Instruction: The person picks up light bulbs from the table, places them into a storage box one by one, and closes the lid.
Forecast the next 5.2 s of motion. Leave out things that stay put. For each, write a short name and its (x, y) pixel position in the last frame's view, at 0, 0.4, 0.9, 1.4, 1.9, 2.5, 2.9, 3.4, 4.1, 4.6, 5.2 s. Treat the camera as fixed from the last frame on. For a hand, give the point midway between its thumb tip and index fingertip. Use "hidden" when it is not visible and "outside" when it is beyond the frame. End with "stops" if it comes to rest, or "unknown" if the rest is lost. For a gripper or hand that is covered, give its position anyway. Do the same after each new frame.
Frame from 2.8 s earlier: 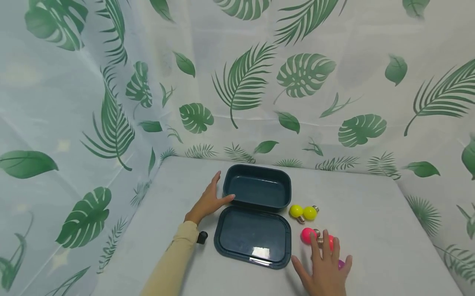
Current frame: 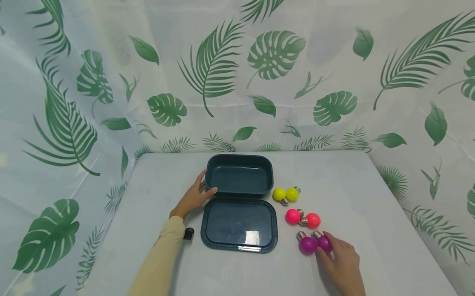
purple light bulb: (324, 243) (325, 233) (307, 209) (280, 183) (253, 164) (231, 148) (225, 144) (222, 155) (220, 162) stops
right hand: (328, 240) (329, 232) (311, 210) (285, 184) (258, 164) (238, 149) (231, 146) (227, 156) (226, 163) stops

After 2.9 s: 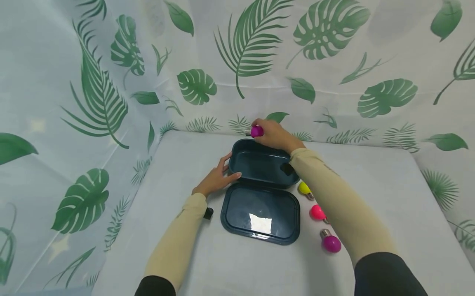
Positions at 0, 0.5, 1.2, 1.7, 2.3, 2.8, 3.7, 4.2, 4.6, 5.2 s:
purple light bulb: (256, 131) (250, 142) (247, 149) (246, 152) (246, 153) (246, 156) stops
right hand: (261, 133) (255, 144) (253, 150) (252, 154) (252, 152) (256, 146) (304, 162) (331, 188) (342, 217) (342, 238)

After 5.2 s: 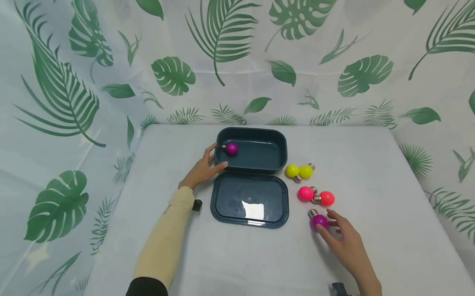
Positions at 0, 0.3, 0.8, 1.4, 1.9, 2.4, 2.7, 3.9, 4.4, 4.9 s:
purple light bulb: (319, 221) (319, 221) (319, 221) (319, 220) (315, 213) (302, 189) (287, 166) (234, 119) (231, 139) (228, 153)
right hand: (328, 218) (327, 219) (325, 220) (325, 218) (320, 212) (308, 190) (293, 168) (239, 120) (235, 140) (233, 154)

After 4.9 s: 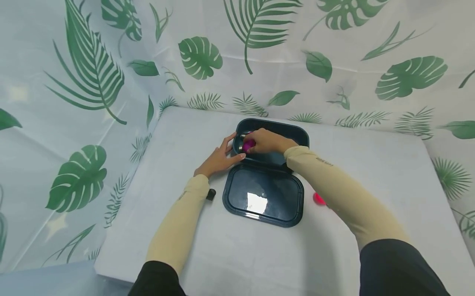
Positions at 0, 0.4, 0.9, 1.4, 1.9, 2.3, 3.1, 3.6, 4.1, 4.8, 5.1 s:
right hand: (253, 148) (253, 150) (253, 149) (257, 147) (273, 142) (294, 139) (331, 160) (346, 181) (351, 197) (350, 205) (350, 205)

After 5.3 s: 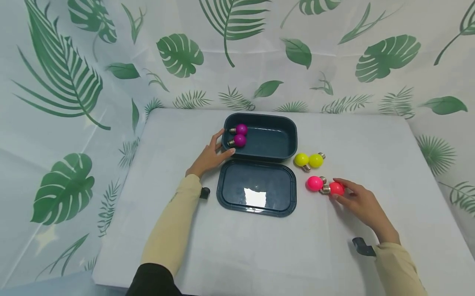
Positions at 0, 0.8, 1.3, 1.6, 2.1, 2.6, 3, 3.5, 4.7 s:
red light bulb: (335, 189) (341, 186) (343, 178) (340, 171) (319, 151) (295, 130) (278, 115) (263, 100) (257, 117)
right hand: (340, 190) (346, 186) (349, 178) (345, 171) (325, 152) (301, 131) (284, 115) (269, 100) (264, 116)

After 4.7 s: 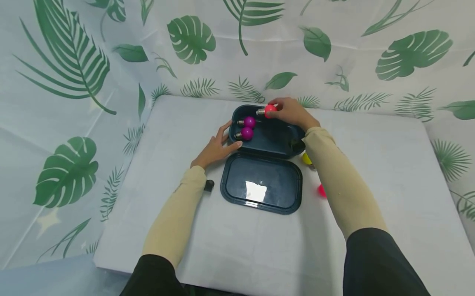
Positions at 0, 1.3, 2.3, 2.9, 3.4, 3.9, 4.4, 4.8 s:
red light bulb: (269, 111) (267, 123) stops
right hand: (276, 110) (275, 122) (275, 123) (277, 118) (286, 115) (306, 121) (323, 135) (334, 156)

